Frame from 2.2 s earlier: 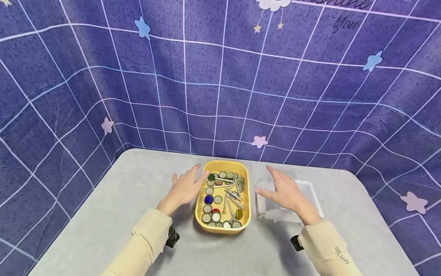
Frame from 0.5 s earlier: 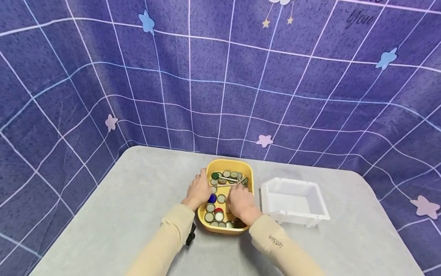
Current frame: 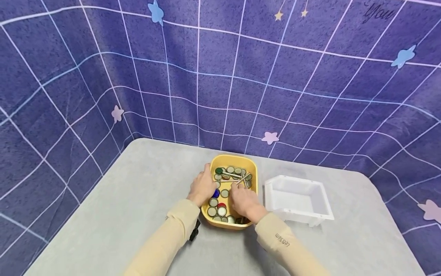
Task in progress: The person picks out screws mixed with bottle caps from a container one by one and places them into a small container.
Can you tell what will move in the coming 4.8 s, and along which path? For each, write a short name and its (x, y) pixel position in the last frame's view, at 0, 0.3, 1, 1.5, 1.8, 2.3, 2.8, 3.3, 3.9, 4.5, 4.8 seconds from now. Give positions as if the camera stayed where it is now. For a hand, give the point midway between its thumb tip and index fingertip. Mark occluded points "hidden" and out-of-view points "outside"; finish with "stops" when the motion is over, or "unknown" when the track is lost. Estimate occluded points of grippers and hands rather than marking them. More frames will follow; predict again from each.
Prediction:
long silver screw: hidden hidden hidden (233, 196) (234, 190) (239, 181) (252, 175) (273, 174) (289, 180) (275, 202) (275, 202)
right hand: (229, 196) (227, 199) (230, 202) (231, 200) (230, 193) (233, 186) (244, 178) (265, 176) (282, 183) (287, 187) (283, 181)

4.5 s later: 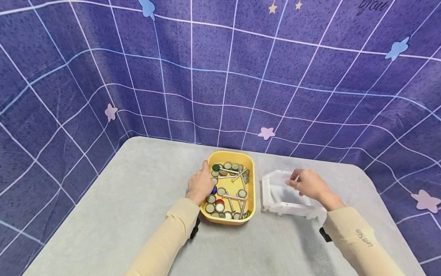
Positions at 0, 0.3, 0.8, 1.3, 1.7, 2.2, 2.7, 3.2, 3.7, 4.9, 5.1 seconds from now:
long silver screw: (234, 198) (234, 198) (234, 198) (234, 198) (234, 198) (230, 196) (229, 196) (229, 191) (235, 180) (272, 162) (278, 164)
right hand: (284, 182) (280, 176) (262, 172) (241, 177) (229, 190) (228, 200) (231, 202) (230, 195) (233, 187) (267, 165) (273, 167)

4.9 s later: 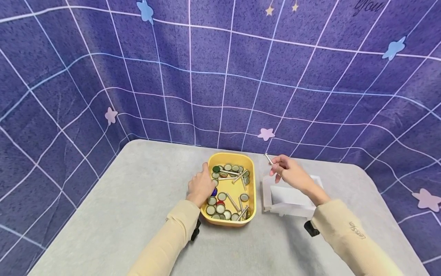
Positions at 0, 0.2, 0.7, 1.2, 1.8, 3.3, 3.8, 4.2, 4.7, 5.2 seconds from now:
long silver screw: (271, 163) (277, 164) (287, 176) (279, 198) stops
long silver screw: (233, 202) (233, 202) (233, 202) (233, 202) (233, 202) hidden (230, 196) (230, 195) (228, 193) (233, 182)
right hand: (267, 166) (273, 167) (287, 179) (290, 181) (269, 169) (229, 202) (229, 205) (228, 204) (225, 196) (228, 185)

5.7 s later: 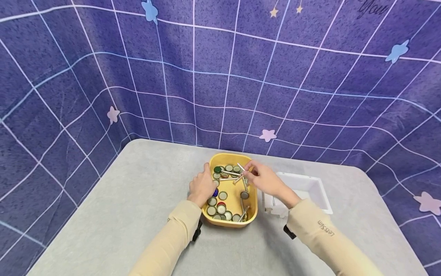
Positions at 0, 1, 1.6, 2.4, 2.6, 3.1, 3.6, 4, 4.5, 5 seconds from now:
long silver screw: (244, 170) (276, 163) (285, 194) stops
long silver screw: (244, 214) (244, 214) (244, 214) (244, 214) (244, 214) (244, 214) (244, 214) (241, 212) (237, 210) (233, 207)
right hand: (239, 173) (272, 164) (284, 180) (276, 175) (266, 175) (244, 187) (235, 204) (235, 214) (237, 218) (232, 211)

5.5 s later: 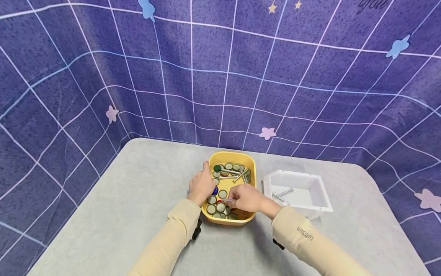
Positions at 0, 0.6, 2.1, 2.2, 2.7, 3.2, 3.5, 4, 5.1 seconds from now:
long silver screw: (229, 200) (234, 189) (282, 171) (284, 173) (281, 194) stops
right hand: (226, 203) (228, 195) (276, 176) (278, 178) (284, 184) (274, 178) (265, 177) (245, 184) (240, 209)

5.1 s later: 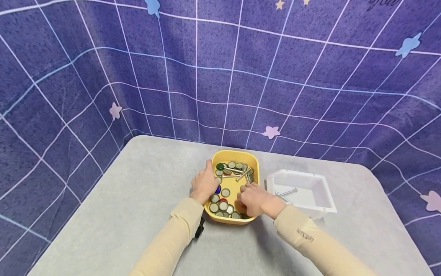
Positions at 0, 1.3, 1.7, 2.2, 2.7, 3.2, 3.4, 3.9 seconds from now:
long silver screw: hidden (236, 203) (235, 197) (236, 189) (244, 180) (263, 170) (269, 169) (285, 169)
right hand: (243, 208) (232, 206) (230, 199) (231, 194) (236, 183) (254, 173) (261, 172) (278, 172)

